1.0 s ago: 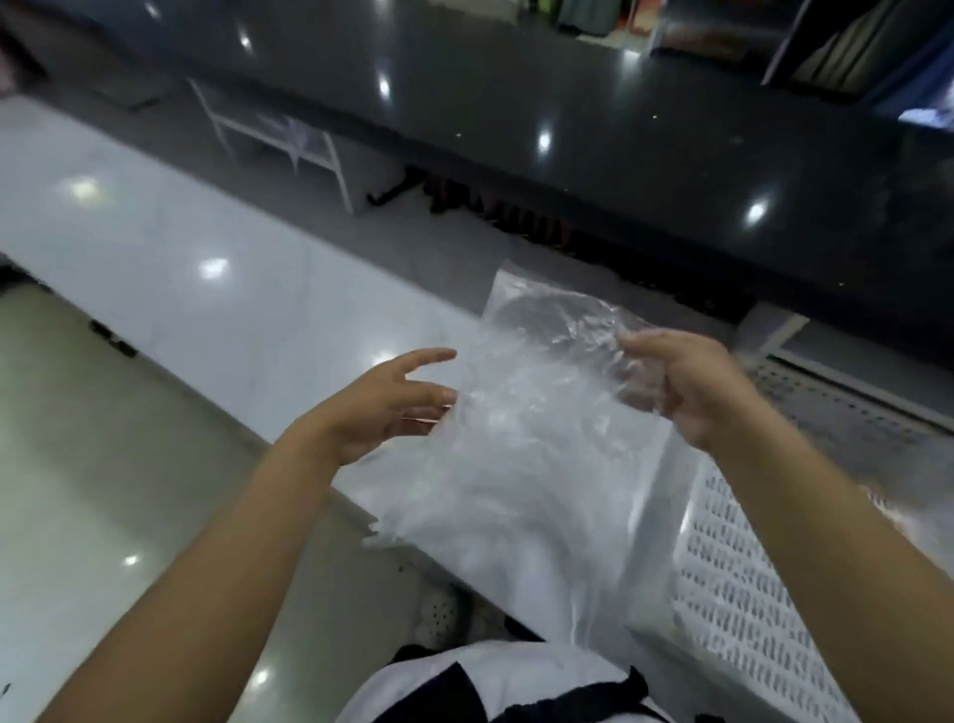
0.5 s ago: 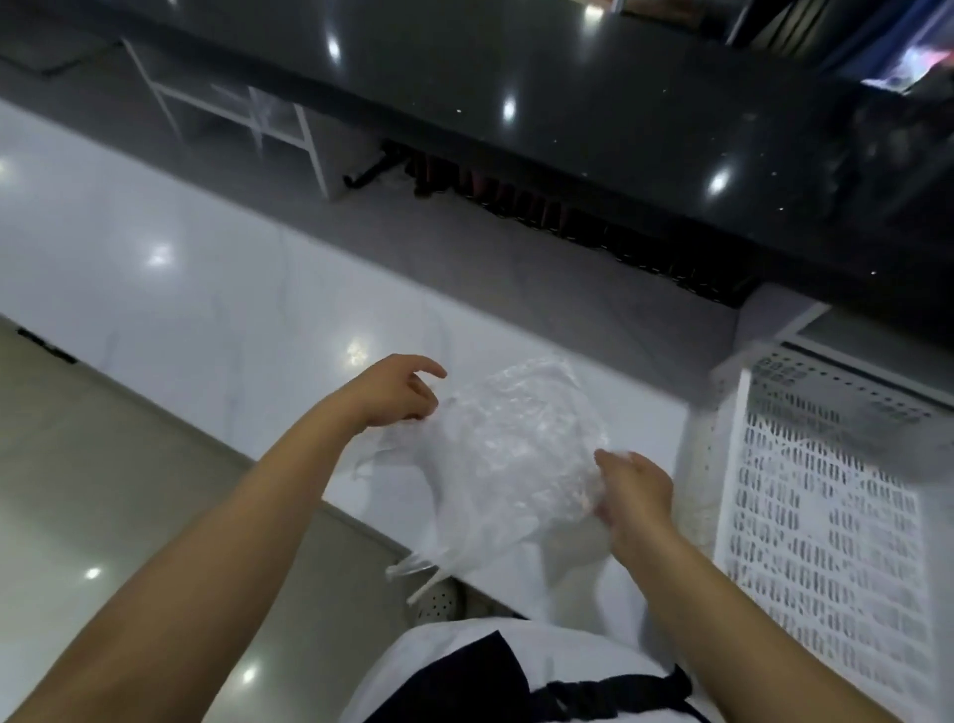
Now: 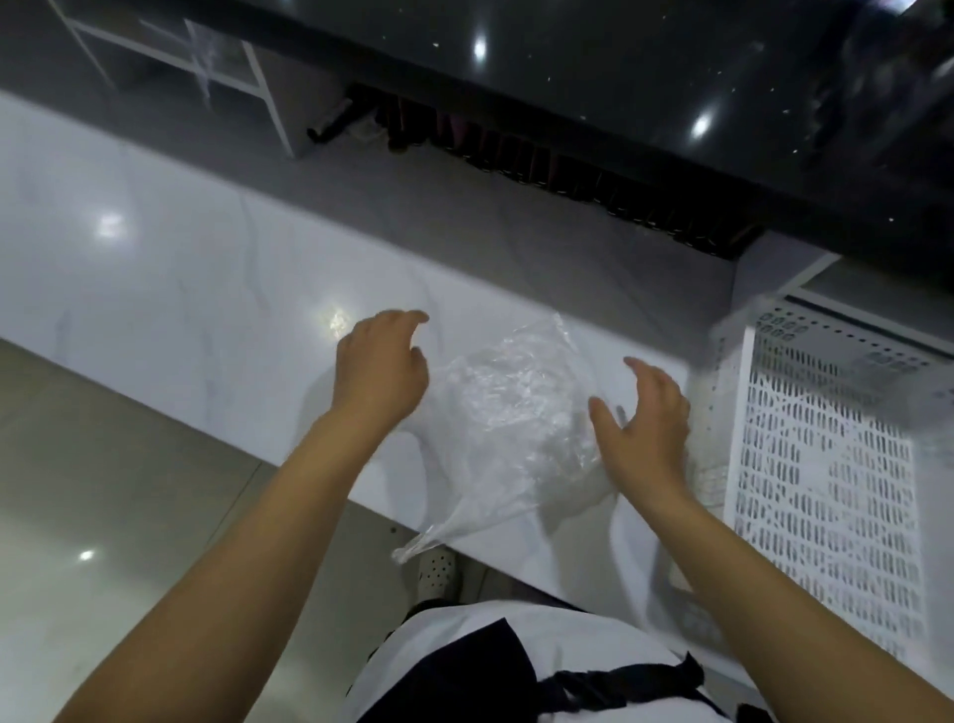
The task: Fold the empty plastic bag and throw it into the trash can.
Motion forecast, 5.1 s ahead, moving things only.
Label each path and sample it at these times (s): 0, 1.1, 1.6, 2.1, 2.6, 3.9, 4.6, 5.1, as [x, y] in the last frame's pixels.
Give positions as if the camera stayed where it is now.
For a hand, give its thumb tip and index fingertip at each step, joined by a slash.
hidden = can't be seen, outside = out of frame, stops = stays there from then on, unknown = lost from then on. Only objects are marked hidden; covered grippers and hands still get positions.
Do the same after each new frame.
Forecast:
clear plastic bag: [504, 425] [501, 430] [494, 439] [503, 423] [553, 455] [510, 476] [497, 468] [509, 498]
left hand: [409, 350]/[421, 314] [458, 436]/[389, 409] [473, 381]/[457, 335] [474, 381]/[481, 348] [529, 450]/[558, 403] [469, 488]/[442, 437] [468, 472]/[456, 428] [522, 447]/[526, 427]
right hand: [594, 399]/[619, 366] [533, 393]/[536, 343] [529, 418]/[535, 364] [512, 478]/[517, 424] [570, 465]/[577, 430] [552, 422]/[571, 379] [551, 408]/[571, 365] [552, 402]/[568, 355]

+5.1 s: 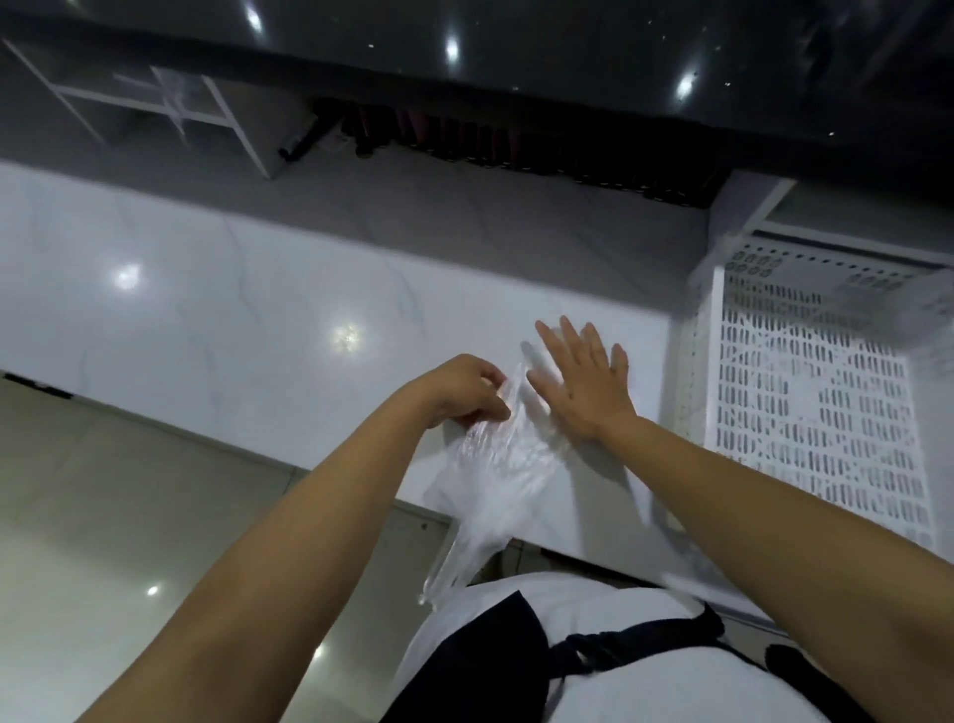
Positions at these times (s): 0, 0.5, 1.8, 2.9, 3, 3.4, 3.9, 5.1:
clear plastic bag: [499, 462] [530, 361] [479, 434] [527, 421] [526, 422] [575, 420] outside [871, 583]
left hand: [507, 414]/[511, 396] [503, 337]/[507, 306] [484, 391]/[496, 375] [515, 428]/[502, 372] [510, 429]/[503, 389] [574, 424]/[573, 404] outside [904, 606]/[867, 590]
right hand: [532, 368]/[542, 321] [543, 350]/[532, 348] [509, 462]/[496, 423] [552, 438]/[542, 402] [556, 437]/[544, 398] [605, 407]/[652, 354] outside outside

